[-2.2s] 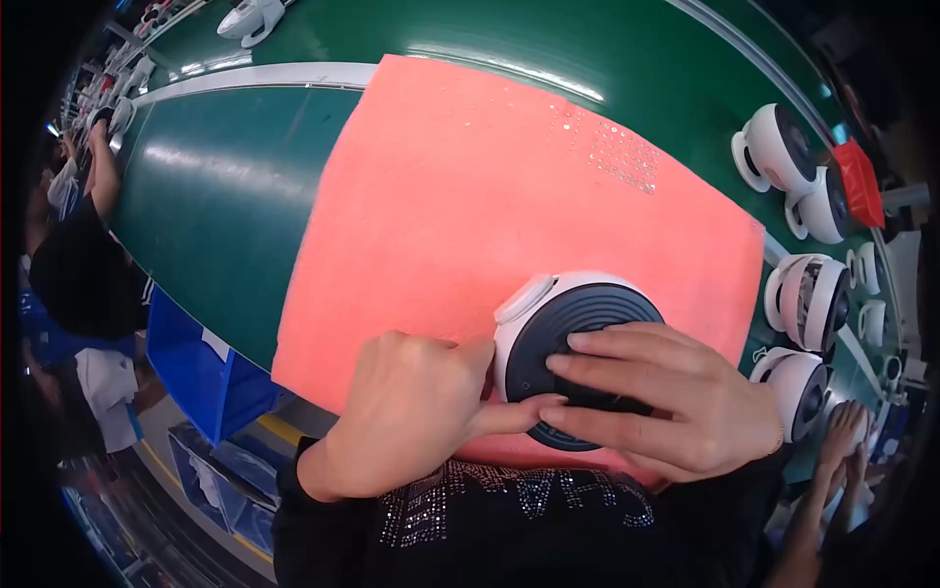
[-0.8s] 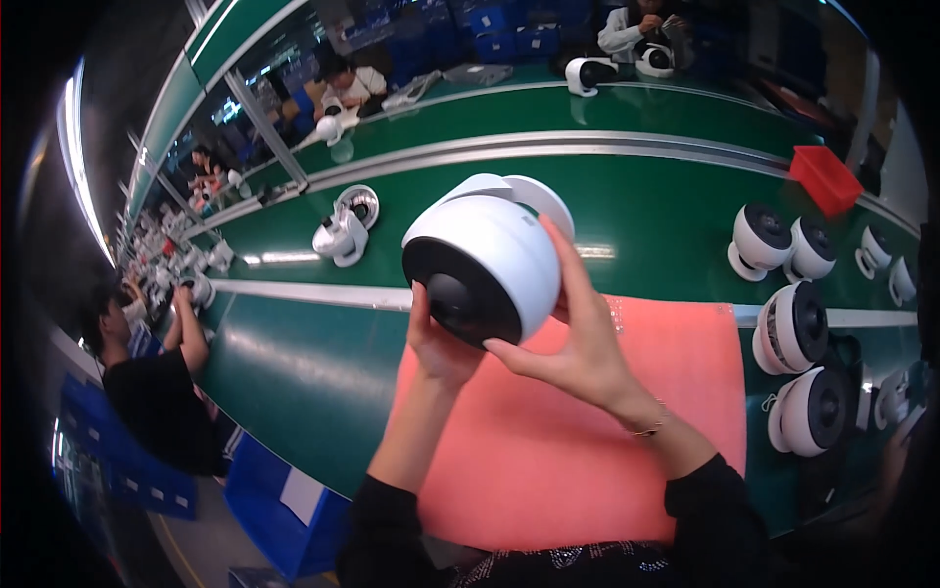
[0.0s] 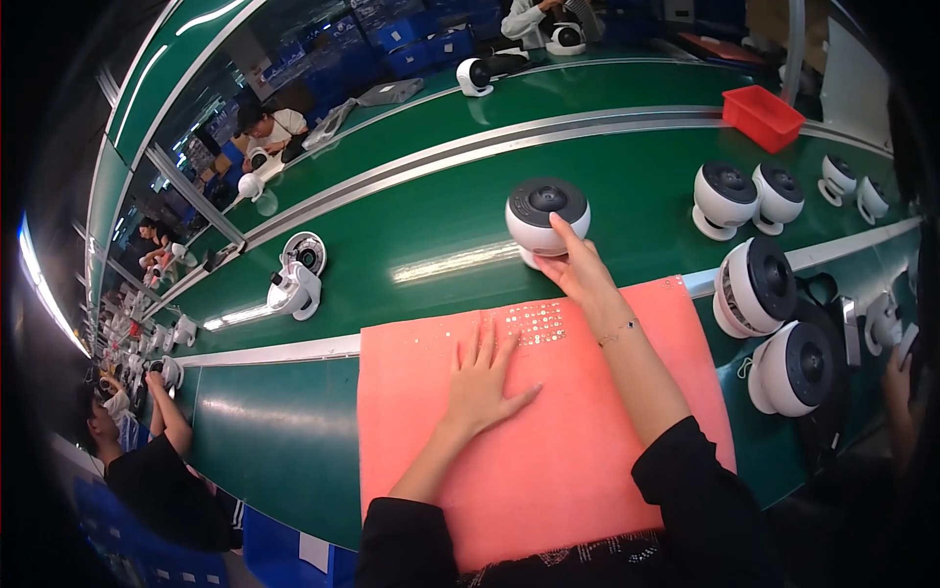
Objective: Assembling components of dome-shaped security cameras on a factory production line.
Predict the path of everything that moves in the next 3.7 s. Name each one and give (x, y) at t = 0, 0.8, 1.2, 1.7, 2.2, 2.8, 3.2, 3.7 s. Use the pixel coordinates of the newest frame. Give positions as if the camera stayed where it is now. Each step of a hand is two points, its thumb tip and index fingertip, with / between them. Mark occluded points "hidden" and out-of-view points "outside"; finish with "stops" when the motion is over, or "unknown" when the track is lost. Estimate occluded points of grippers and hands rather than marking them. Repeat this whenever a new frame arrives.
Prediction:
white dome camera with black face: (548, 220) (562, 240) stops
white dome camera with black face: (298, 279) (298, 279) (313, 277) (358, 334) (454, 463) (455, 485) (445, 487) (439, 482)
left hand: (536, 388)/(513, 328) (304, 286)/(299, 315) (292, 293)/(299, 296) (295, 302)/(315, 305) (465, 388)/(481, 391) (424, 495)/(417, 474) (454, 520)/(422, 506) (451, 509)/(415, 507)
right hand: (553, 214)/(548, 228) (507, 374)/(504, 338) (508, 372)/(507, 335) (490, 390)/(439, 378) (566, 503)/(574, 452) (505, 486)/(502, 442) (490, 471)/(509, 454) (478, 444)/(518, 435)

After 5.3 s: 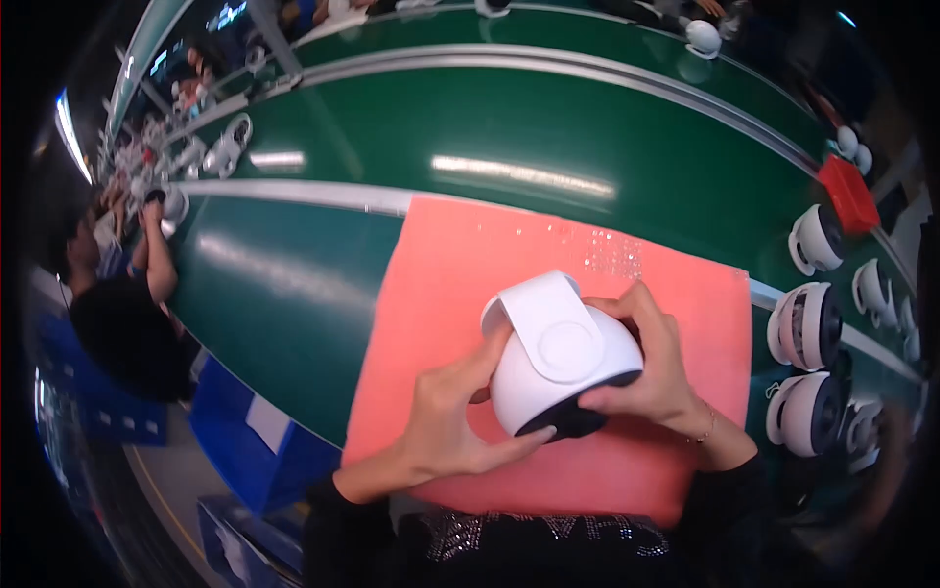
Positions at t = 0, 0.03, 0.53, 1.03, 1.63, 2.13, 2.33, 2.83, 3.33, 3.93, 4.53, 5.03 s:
white dome camera with black face: (564, 357) (570, 355) (498, 175) (644, 156) (713, 174) (651, 175) stops
left hand: (545, 426)/(515, 312) (540, 416)/(508, 303) (387, 222)/(435, 167) (560, 254)/(533, 198) (566, 313)/(567, 266) (385, 515)/(380, 531) (414, 557)/(424, 565) (421, 562)/(430, 572) (428, 560)/(436, 569) (430, 546)/(429, 551) (546, 289)/(541, 284) (599, 198)/(593, 208)
right hand: (567, 400)/(601, 314) (562, 387)/(597, 309) (510, 287)/(575, 132) (625, 159)/(611, 165) (662, 197)/(677, 209) (650, 283)/(661, 249) (645, 276)/(654, 248) (652, 279)/(656, 255) (652, 280)/(654, 258) (644, 289)/(645, 268) (625, 293)/(629, 269) (615, 285)/(616, 263)

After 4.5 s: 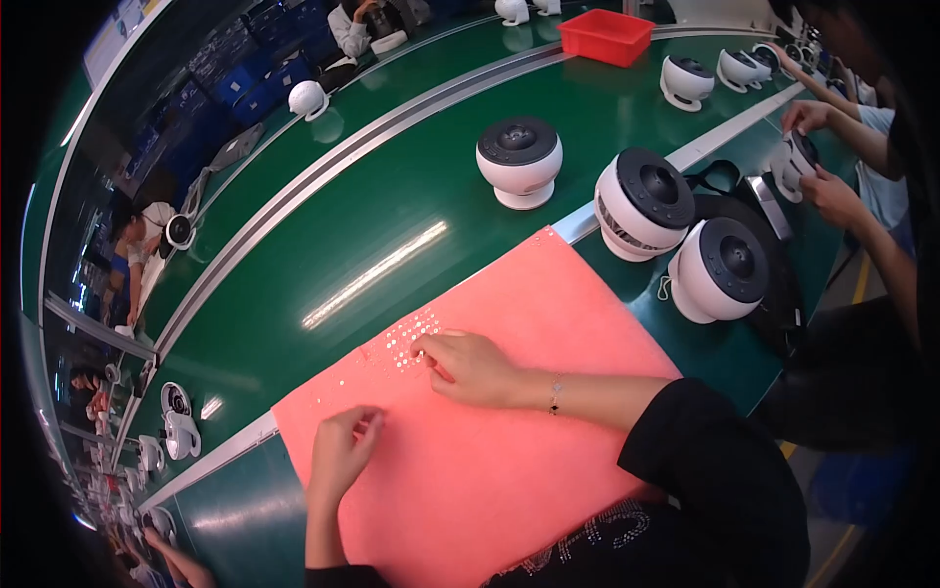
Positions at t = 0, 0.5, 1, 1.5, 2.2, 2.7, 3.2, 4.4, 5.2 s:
white dome camera with black face: (643, 204) (643, 204) (637, 202) (572, 154) (486, 437) (519, 433) (515, 438) (499, 456) (504, 460)
left hand: (381, 421)/(379, 417) (348, 331)/(354, 340) (628, 191)/(595, 201) (516, 131)/(525, 140) (472, 528)/(443, 471) (508, 544)/(491, 501) (518, 547)/(490, 507) (494, 558)/(454, 526) (503, 559)/(448, 512)
right hand: (437, 371)/(422, 353) (423, 374)/(410, 358) (421, 363)/(409, 344) (408, 364)/(414, 357) (601, 536)/(537, 428) (590, 509)/(551, 473) (589, 508)/(532, 475) (565, 524)/(519, 490) (566, 549)/(541, 413)

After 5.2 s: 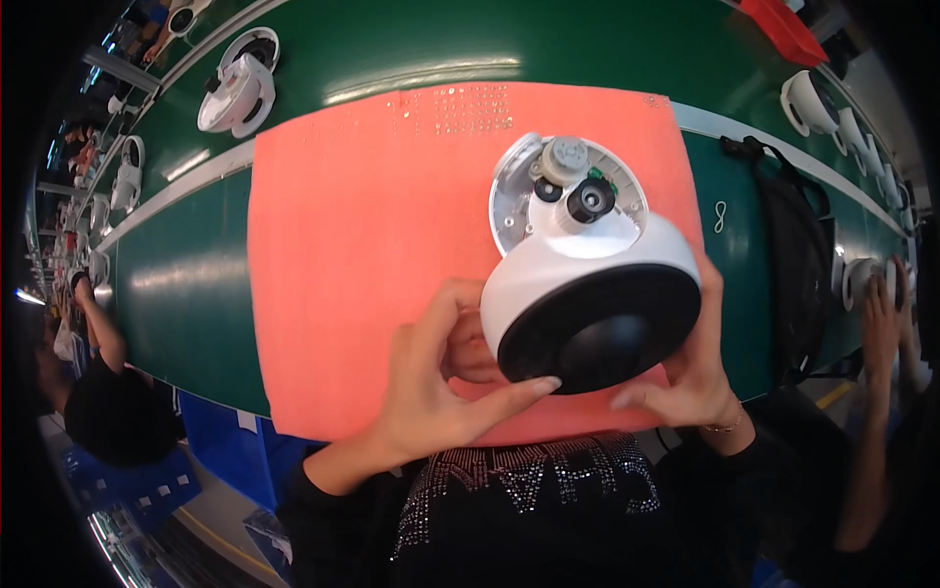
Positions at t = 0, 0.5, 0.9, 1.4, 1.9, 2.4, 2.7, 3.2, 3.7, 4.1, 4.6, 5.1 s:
white dome camera with black face: (585, 269) (610, 230) (598, 223) (601, 268) (602, 265) (617, 265) (606, 273) (628, 231) (738, 196) (745, 220) (749, 227) (716, 223)
white dome camera with black face: (239, 88) (239, 88) (239, 88) (239, 88) (239, 88) (239, 88) (239, 88) (239, 88) (239, 88) (239, 88) (294, 23) (150, 226)
left hand: (547, 387)/(511, 298) (550, 271)/(537, 245) (524, 244)/(482, 176) (551, 399)/(522, 319) (557, 391)/(532, 332) (578, 395)/(552, 334) (567, 418)/(548, 339) (582, 237)/(543, 162) (723, 186)/(707, 148) (571, 51)/(470, 69) (305, 61)/(319, 63) (165, 193)/(215, 163)
right hand: (605, 404)/(671, 237) (682, 290)/(640, 221) (688, 275)/(641, 223) (634, 404)/(672, 216) (593, 408)/(699, 233) (600, 427)/(728, 248) (676, 408)/(692, 279) (730, 222)/(703, 182) (801, 185)/(787, 168) (815, 221)/(798, 193) (828, 260)/(823, 187) (477, 150)/(437, 141)

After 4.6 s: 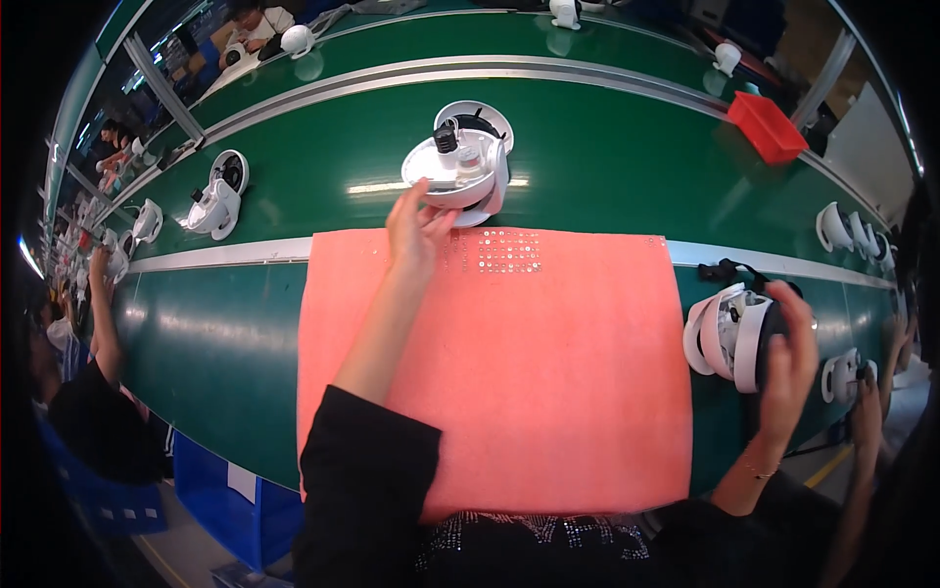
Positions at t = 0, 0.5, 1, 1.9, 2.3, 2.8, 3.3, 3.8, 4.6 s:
white dome camera with black face: (733, 337) (706, 336) stops
white dome camera with black face: (457, 165) (367, 266) (342, 367) (366, 415) (370, 415) (351, 405) (354, 408) (275, 328) (430, 161)
left hand: (422, 181)/(425, 183) (299, 241)/(342, 237) (351, 288)/(373, 298) (366, 475)/(341, 406) (370, 449)/(336, 427) (360, 446)/(331, 422) (370, 444)/(381, 381) (332, 372)/(320, 282) (317, 178)/(341, 185)
right hand: (782, 340)/(777, 292) (552, 284)/(541, 275) (498, 428)/(509, 399) (425, 453)/(435, 402) (430, 391)/(470, 401) (390, 456)/(373, 409) (399, 415)/(414, 364) (343, 353)/(382, 235) (466, 160)/(461, 174)

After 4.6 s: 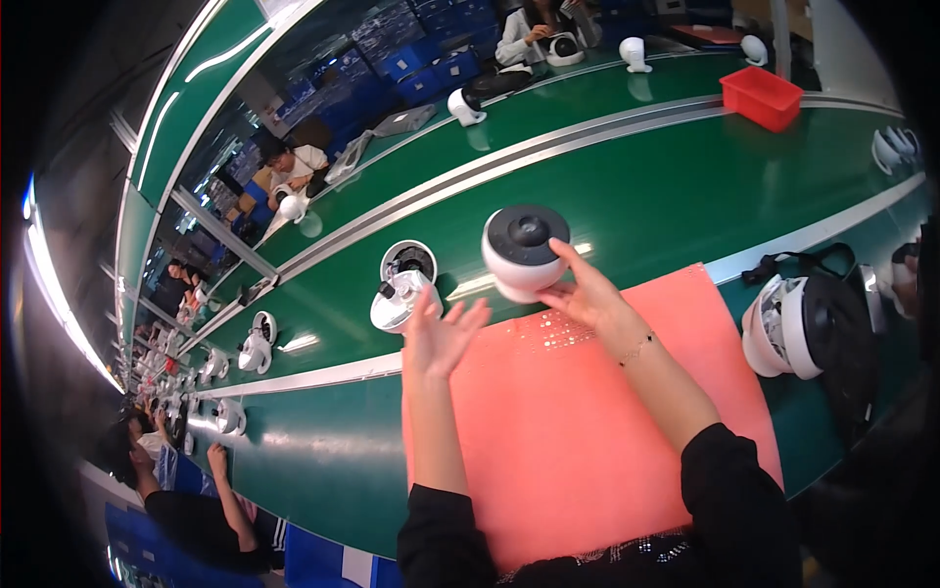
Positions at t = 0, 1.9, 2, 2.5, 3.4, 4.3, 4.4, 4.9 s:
white dome camera with black face: (526, 253) (602, 223) stops
white dome camera with black face: (404, 290) (487, 489) (483, 484) (484, 495) (448, 500) (405, 494) (408, 493) (369, 461)
left hand: (423, 288)/(444, 288) (525, 420)/(536, 421) (451, 451)/(461, 454) (475, 560)/(451, 513) (445, 543)/(416, 525) (402, 526)/(380, 519) (402, 523)/(382, 515) (382, 512)/(366, 445)
right hand: (553, 241)/(547, 253) (562, 500)/(558, 448) (555, 504)/(551, 450) (526, 502)/(524, 464) (478, 485)/(504, 473) (403, 532)/(379, 505) (405, 549)/(374, 518) (381, 500)/(387, 430)

